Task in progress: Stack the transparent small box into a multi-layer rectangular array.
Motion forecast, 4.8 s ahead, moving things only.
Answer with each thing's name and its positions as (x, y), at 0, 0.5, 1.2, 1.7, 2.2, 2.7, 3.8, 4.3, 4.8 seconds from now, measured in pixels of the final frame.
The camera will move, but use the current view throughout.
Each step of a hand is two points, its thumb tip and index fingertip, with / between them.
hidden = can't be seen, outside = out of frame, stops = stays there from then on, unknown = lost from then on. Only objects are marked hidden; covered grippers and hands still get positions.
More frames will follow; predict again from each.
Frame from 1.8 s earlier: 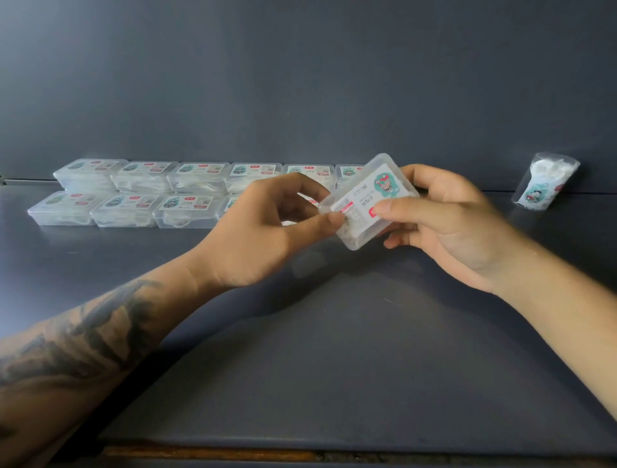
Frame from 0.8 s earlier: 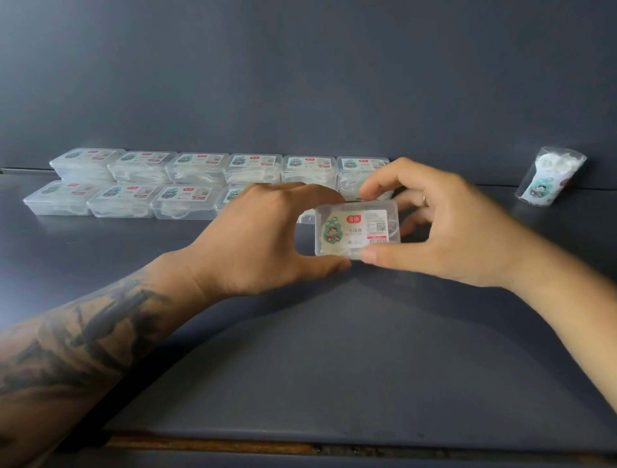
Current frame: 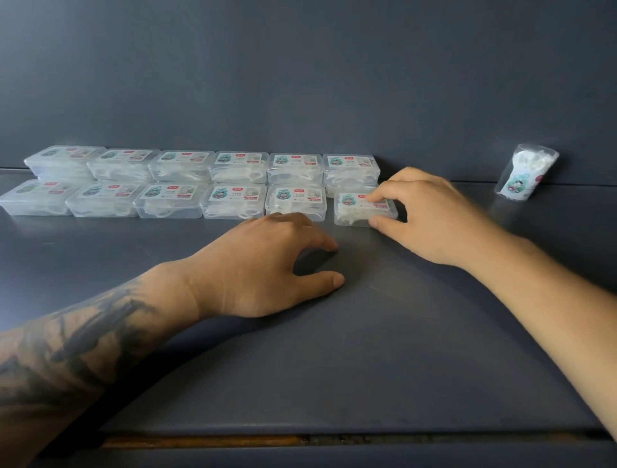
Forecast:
left hand: (344, 274)/(340, 248) (340, 276)/(337, 250) (347, 293)/(331, 256) outside/(466, 358) unknown
right hand: (372, 218)/(366, 197) (363, 215)/(356, 191) (383, 249)/(392, 211) outside/(605, 351) outside unknown

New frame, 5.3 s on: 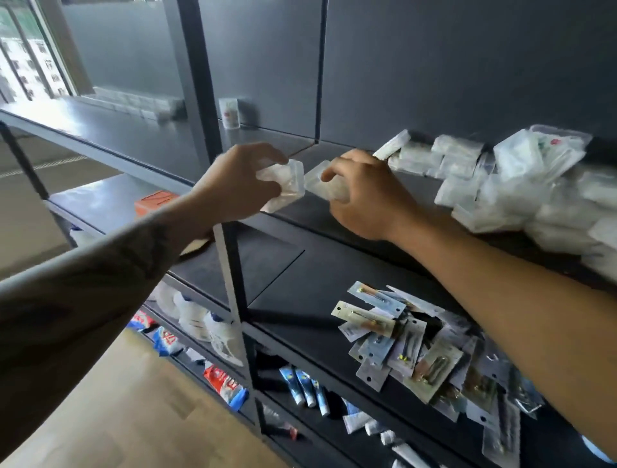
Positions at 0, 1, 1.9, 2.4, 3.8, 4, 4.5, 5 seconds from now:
small transparent floss pick box: (281, 183) outside outside (41, 106) (88, 106) (85, 100) (81, 94) (77, 91)
small transparent floss pick box: (327, 181) outside (23, 116) (75, 107) hidden hidden hidden (103, 106)
left hand: (275, 188)/(287, 162) outside outside (31, 106)/(33, 94) (68, 101)/(79, 99) (62, 86)/(76, 100) (61, 85)/(75, 95) (60, 96)/(73, 95)
right hand: (340, 198)/(326, 180) outside (28, 120)/(22, 114) (75, 113)/(73, 107) (76, 108)/(81, 100) (77, 102)/(80, 92) (67, 94)/(70, 82) (59, 82)/(67, 77)

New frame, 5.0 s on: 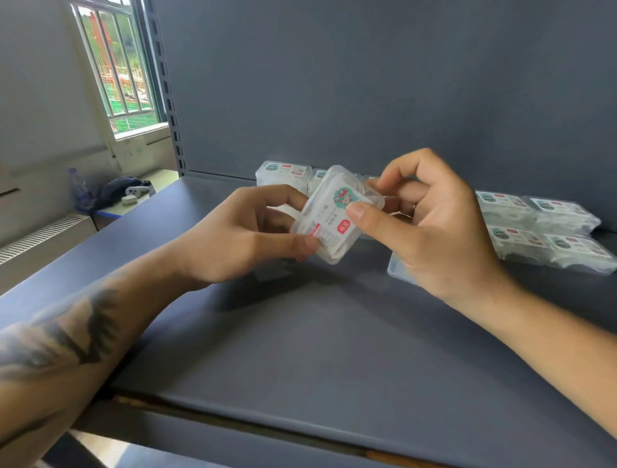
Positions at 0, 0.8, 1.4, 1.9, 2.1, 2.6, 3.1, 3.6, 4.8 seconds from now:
small transparent floss pick box: (335, 214) (316, 262) (303, 251) (293, 210) (298, 231) (294, 232) (277, 191) hidden (274, 192)
small transparent floss pick box: (400, 268) (400, 268) (400, 268) (400, 268) (400, 268) (400, 268) (400, 268) (427, 254) (399, 231)
left hand: (310, 247)/(310, 226) (310, 291)/(319, 232) (310, 264)/(317, 232) (296, 203)/(307, 201) (306, 229)/(307, 220) (302, 248)/(310, 219) (281, 202)/(296, 185) (336, 200)/(351, 173) (362, 231)/(359, 210)
right hand: (353, 211)/(383, 189) (333, 245)/(331, 243) (352, 261)/(346, 250) (355, 258)/(349, 257) (354, 258)/(348, 257) (354, 259)/(349, 256) (353, 257)/(345, 254) (384, 254)/(390, 230) (401, 251)/(398, 213)

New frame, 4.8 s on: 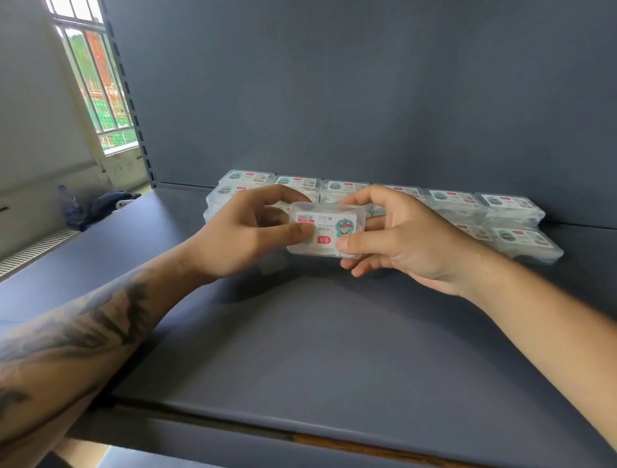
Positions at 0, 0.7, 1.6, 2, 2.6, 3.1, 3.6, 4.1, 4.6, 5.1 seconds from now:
small transparent floss pick box: (327, 230) (315, 229) (283, 255) (289, 224) (285, 204) (290, 207) stops
left hand: (305, 232)/(308, 213) (310, 258)/(314, 206) (285, 288)/(268, 227) (252, 292)/(243, 240) (251, 288)/(245, 255) (363, 328)/(345, 296) unknown
right hand: (342, 249)/(342, 214) (326, 237)/(326, 188) (292, 286)/(283, 241) (302, 245)/(290, 217) (296, 212)/(289, 194) (410, 316)/(406, 278) unknown

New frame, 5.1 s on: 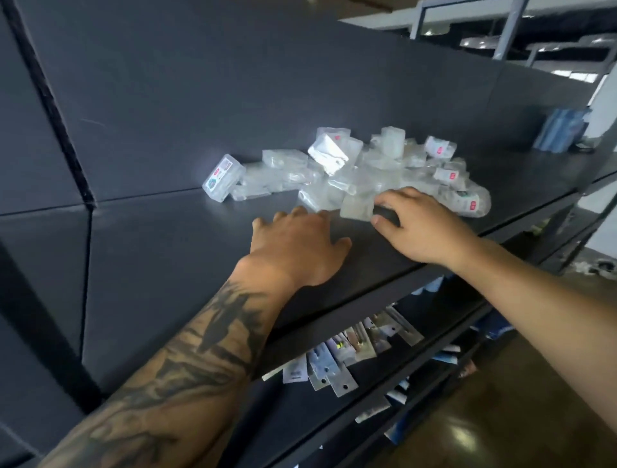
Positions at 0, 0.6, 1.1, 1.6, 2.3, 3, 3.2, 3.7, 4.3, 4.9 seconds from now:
small transparent floss pick box: (320, 197) (358, 202) (354, 211) (324, 233) outside hidden hidden hidden hidden hidden
small transparent floss pick box: hidden (356, 179) (355, 182) (344, 194) (245, 392) hidden hidden hidden hidden hidden
left hand: (350, 236)/(329, 221) (379, 204)/(340, 197) (368, 212)/(339, 199) (347, 239)/(317, 227) outside unknown
right hand: (372, 217)/(373, 200) (357, 174)/(352, 167) (351, 188)/(352, 178) (344, 198)/(337, 181) (246, 405)/(224, 373) unknown

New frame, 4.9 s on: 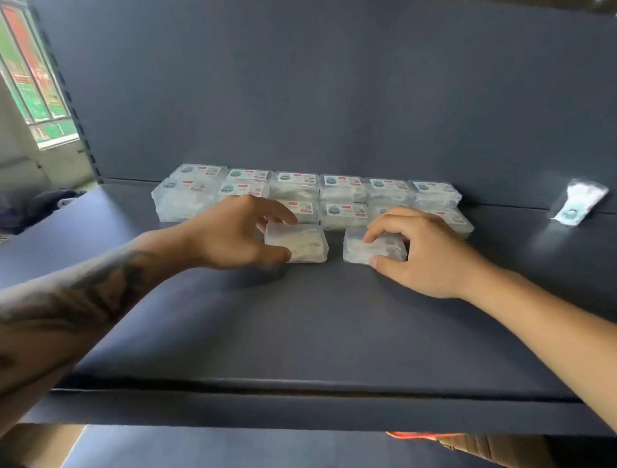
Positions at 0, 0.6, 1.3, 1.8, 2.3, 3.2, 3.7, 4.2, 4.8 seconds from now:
small transparent floss pick box: (297, 242) (301, 233) (302, 206) (303, 206) (314, 200) (293, 199) stops
small transparent floss pick box: (373, 247) (348, 231) (348, 231) (348, 231) (348, 231) (348, 231) (364, 247) (346, 254) (316, 243)
left hand: (287, 254)/(298, 223) (293, 253)/(296, 226) (280, 227)/(288, 208) (283, 226)/(286, 211) (303, 273)/(303, 239) (301, 271)/(293, 242) (305, 268)/(293, 249) (343, 252)/(322, 238) (315, 263)/(317, 214)
right hand: (373, 262)/(366, 249) (316, 243)/(312, 226) (314, 212)/(315, 177) (311, 234)/(313, 183) (316, 220)/(316, 191) (296, 210)/(295, 189) (349, 245)/(363, 231) (339, 253)/(334, 223) (342, 266)/(323, 230)

